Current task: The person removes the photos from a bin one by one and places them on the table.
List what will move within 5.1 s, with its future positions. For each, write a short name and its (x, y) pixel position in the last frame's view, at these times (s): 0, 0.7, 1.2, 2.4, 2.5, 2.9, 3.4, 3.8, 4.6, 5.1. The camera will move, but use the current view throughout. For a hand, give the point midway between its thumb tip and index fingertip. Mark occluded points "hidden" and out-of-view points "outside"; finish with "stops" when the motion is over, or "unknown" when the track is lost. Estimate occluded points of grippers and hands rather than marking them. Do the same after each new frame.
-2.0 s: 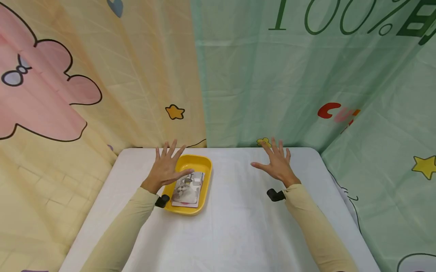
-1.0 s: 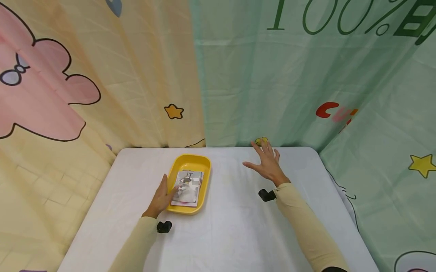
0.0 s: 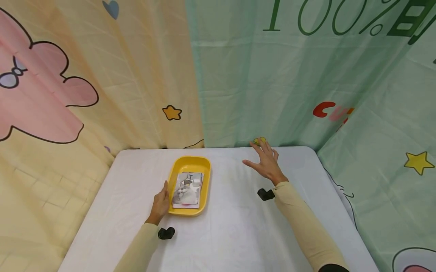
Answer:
yellow plastic bin: (189, 186) (194, 189) (196, 189) (201, 189) stops
gray and white kitten photo: (187, 189) (193, 193) (195, 193) (200, 193) (200, 193) (200, 193) (200, 193) (200, 193) (198, 194) (198, 195)
left hand: (164, 187) (168, 192) (171, 193) (188, 194) (189, 197) (190, 201) stops
right hand: (246, 153) (244, 153) (246, 153) (231, 158) (229, 159) (216, 165) (204, 172) (195, 177) (194, 186) (193, 183)

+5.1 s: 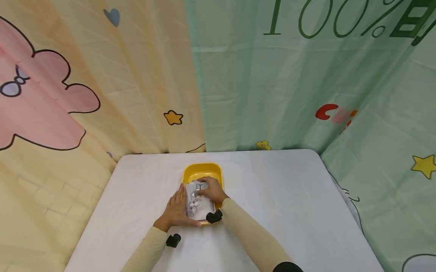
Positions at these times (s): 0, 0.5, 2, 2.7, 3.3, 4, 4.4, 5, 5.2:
gray and white kitten photo: (200, 200) (200, 199) (218, 181) (243, 172) stops
right hand: (195, 188) (196, 186) (223, 166) (246, 157) (242, 160) (210, 175) (197, 183) (200, 188) (200, 189)

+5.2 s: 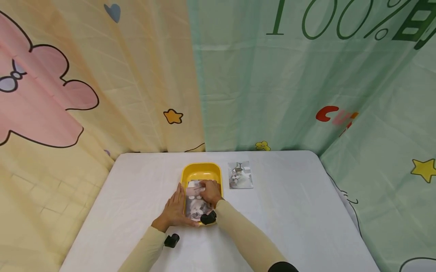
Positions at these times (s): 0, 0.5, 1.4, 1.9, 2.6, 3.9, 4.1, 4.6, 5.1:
pinkish-brown pet photo: (199, 201) (199, 203) (198, 203) (198, 203) (199, 204) (201, 206) (200, 206) (202, 199) (218, 186)
right hand: (199, 189) (197, 186) (195, 189) (192, 191) (191, 192) (195, 194) (193, 192) (201, 185) (221, 171)

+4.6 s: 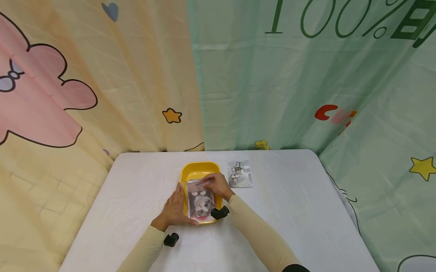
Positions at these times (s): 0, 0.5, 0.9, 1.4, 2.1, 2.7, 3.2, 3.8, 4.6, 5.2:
pinkish-brown pet photo: (202, 199) (218, 185) (245, 173) (267, 173) stops
right hand: (200, 185) (220, 170) (247, 160) (267, 160) (253, 163) (218, 173) (203, 178) (195, 186) (194, 191) (196, 187)

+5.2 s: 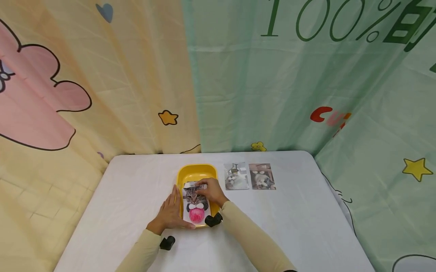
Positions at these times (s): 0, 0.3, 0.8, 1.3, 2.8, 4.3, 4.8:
photo of tabby cat with pink yarn ball: (196, 204) (196, 203) (201, 201) (209, 194) (292, 181) stops
right hand: (193, 190) (196, 190) (204, 185) (216, 179) (298, 167) (242, 169) (217, 173)

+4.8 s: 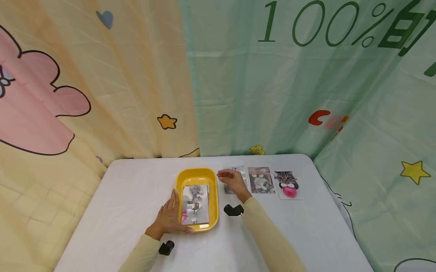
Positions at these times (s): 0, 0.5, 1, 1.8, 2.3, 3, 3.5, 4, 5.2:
pale kitten photo with pink flowers: (196, 204) (196, 204) (196, 204) (193, 209) (193, 209) (193, 208) (200, 203) (224, 195) (238, 217)
right hand: (216, 176) (199, 186) (194, 189) (191, 199) (191, 197) (193, 191) (206, 185) (231, 179) (241, 196)

